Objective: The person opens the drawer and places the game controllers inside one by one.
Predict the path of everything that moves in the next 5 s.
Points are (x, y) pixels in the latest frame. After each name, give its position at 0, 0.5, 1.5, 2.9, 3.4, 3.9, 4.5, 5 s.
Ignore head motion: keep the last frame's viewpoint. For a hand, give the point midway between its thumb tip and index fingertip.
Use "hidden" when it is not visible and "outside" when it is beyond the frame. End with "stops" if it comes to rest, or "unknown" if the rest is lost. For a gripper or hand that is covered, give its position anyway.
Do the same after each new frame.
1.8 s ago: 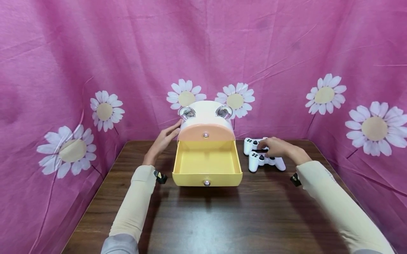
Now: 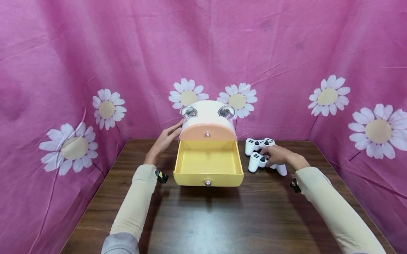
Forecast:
white game controller: (268, 161) (267, 159) (267, 149) (261, 139) (251, 136) (240, 139) (225, 143) (214, 149)
right hand: (270, 162) (270, 160) (269, 149) (261, 139) (254, 138) (243, 139) (227, 144) (216, 151)

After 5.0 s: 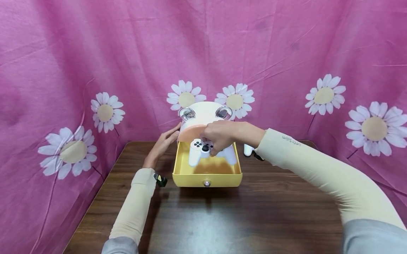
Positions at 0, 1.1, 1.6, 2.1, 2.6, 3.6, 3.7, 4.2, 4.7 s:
white game controller: (212, 150) (209, 156) (208, 158) (208, 159) (208, 159) stops
right hand: (215, 151) (209, 158) (209, 160) (209, 159) (209, 160) (208, 155) (208, 156) (212, 164) (216, 174)

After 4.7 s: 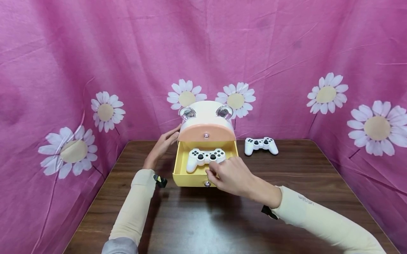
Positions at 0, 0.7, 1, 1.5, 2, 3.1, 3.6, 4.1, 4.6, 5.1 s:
yellow drawer: (207, 179) (207, 179) (208, 179) (207, 180) (207, 179) (207, 165) (207, 158) (207, 153) (207, 149) (207, 148)
right hand: (217, 174) (213, 188) (213, 190) (213, 190) (213, 189) (213, 174) (213, 166) (212, 160) (213, 155) (212, 154)

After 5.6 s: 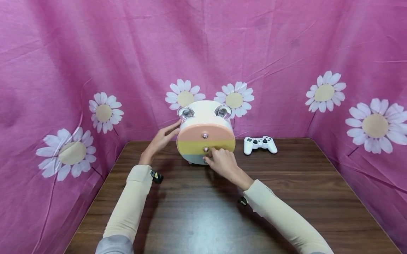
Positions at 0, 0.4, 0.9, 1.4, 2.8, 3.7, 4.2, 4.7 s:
pale green drawer: (203, 159) (203, 159) (205, 159) (205, 159) (206, 177) (206, 190) stops
right hand: (211, 158) (211, 166) (211, 166) (212, 166) (212, 186) (213, 202) (212, 205) (214, 206)

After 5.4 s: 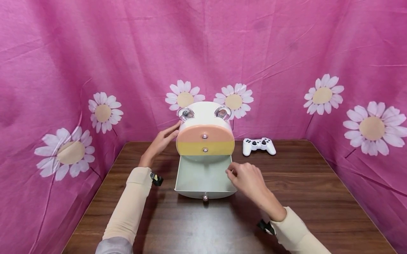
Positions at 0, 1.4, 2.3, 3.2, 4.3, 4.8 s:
right hand: (233, 174) (262, 139) (262, 143) (263, 150) (265, 150) (266, 148)

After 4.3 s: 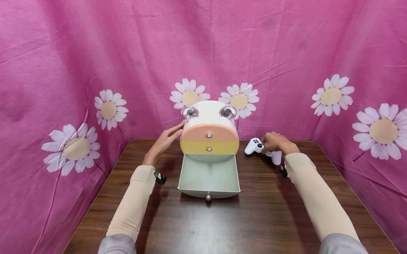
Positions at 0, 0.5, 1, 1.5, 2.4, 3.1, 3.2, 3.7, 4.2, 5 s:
white game controller: (265, 148) (267, 145) (269, 144) (267, 143) (258, 150) (245, 151) (242, 151) (231, 154) (221, 158) (212, 162)
right hand: (270, 151) (271, 149) (273, 148) (272, 148) (265, 154) (251, 155) (249, 155) (236, 159) (224, 163) (216, 166)

